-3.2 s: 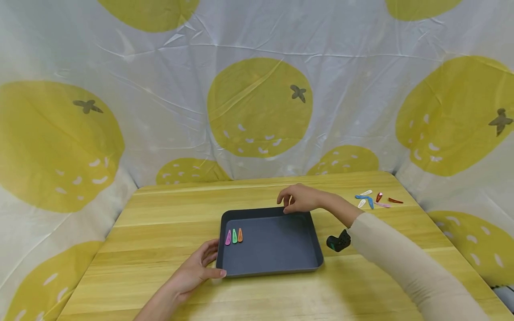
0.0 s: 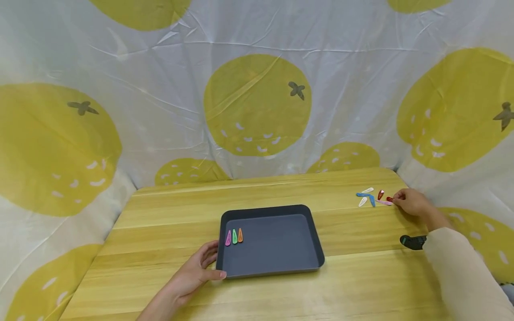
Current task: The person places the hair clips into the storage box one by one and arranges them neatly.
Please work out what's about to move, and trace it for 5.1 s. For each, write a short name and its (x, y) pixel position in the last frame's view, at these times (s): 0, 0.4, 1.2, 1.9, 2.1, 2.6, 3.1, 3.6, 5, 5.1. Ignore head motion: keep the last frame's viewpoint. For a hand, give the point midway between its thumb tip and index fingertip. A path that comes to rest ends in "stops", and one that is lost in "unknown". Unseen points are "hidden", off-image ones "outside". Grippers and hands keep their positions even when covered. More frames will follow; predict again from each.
dark red hair clip: hidden (391, 195) (382, 192) (359, 191) (350, 191) (330, 192) (308, 193) (287, 199) (248, 232) (247, 233)

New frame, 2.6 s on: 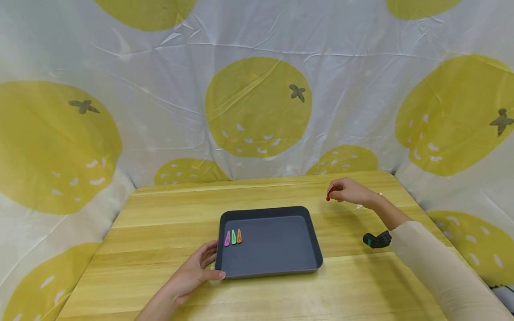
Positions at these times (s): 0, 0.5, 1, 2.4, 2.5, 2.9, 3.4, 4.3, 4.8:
dark red hair clip: (329, 193) (308, 194) (287, 200) (247, 232) stops
right hand: (324, 197) (303, 196) (283, 203) (243, 235) (243, 235) (240, 236) (239, 235) (242, 231) (256, 225)

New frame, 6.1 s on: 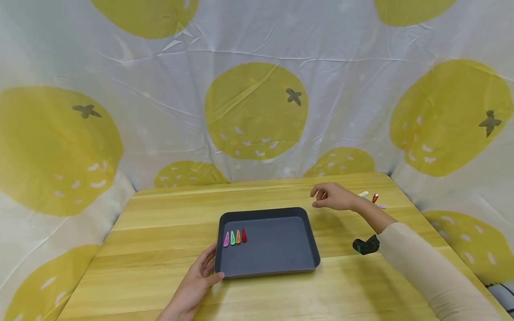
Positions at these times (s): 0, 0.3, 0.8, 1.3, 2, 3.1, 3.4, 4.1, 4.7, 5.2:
light pink hair clip: (381, 206) hidden hidden hidden (377, 205) (376, 203) (367, 202) (344, 205) (328, 206) (312, 208)
right hand: (307, 202) (320, 197) (345, 194) (368, 195) (374, 205) (371, 202) (361, 200) (338, 204) (322, 205) (305, 206)

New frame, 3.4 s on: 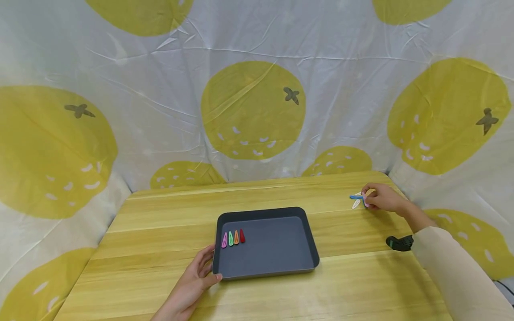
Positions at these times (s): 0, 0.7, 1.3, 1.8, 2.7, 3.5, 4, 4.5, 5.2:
light pink hair clip: (365, 201) (342, 204) (326, 206) (310, 208) (274, 213) (251, 235) stops
right hand: (359, 199) (336, 203) (320, 204) (303, 206) (266, 210) (244, 232) (240, 233) (240, 233) (247, 228)

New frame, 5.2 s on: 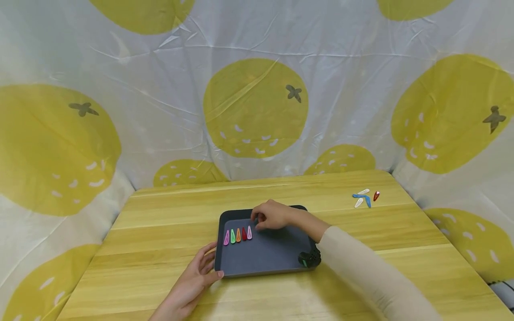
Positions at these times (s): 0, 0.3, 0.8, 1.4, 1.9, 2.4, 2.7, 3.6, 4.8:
glossy red hair clip: (376, 195) (376, 195) (376, 195) (376, 195) (376, 195) (376, 195) (375, 195) (380, 200) (355, 201)
right hand: (248, 226) (258, 219) (281, 210) (312, 198) (340, 189) (365, 191) (372, 197) (376, 203) (350, 198)

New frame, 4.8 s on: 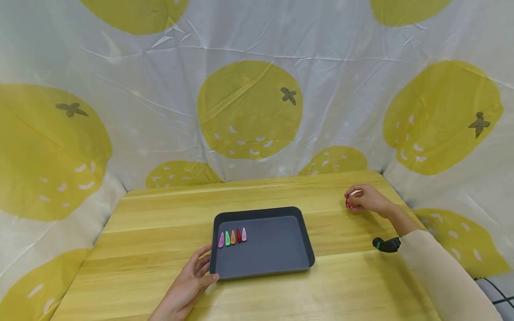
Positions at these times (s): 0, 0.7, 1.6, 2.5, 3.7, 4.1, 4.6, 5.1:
glossy red hair clip: (348, 203) (326, 209) (291, 211) (253, 229) (251, 235) stops
right hand: (343, 199) (322, 204) (284, 206) (246, 224) (242, 232) (242, 230) (251, 226) (264, 219)

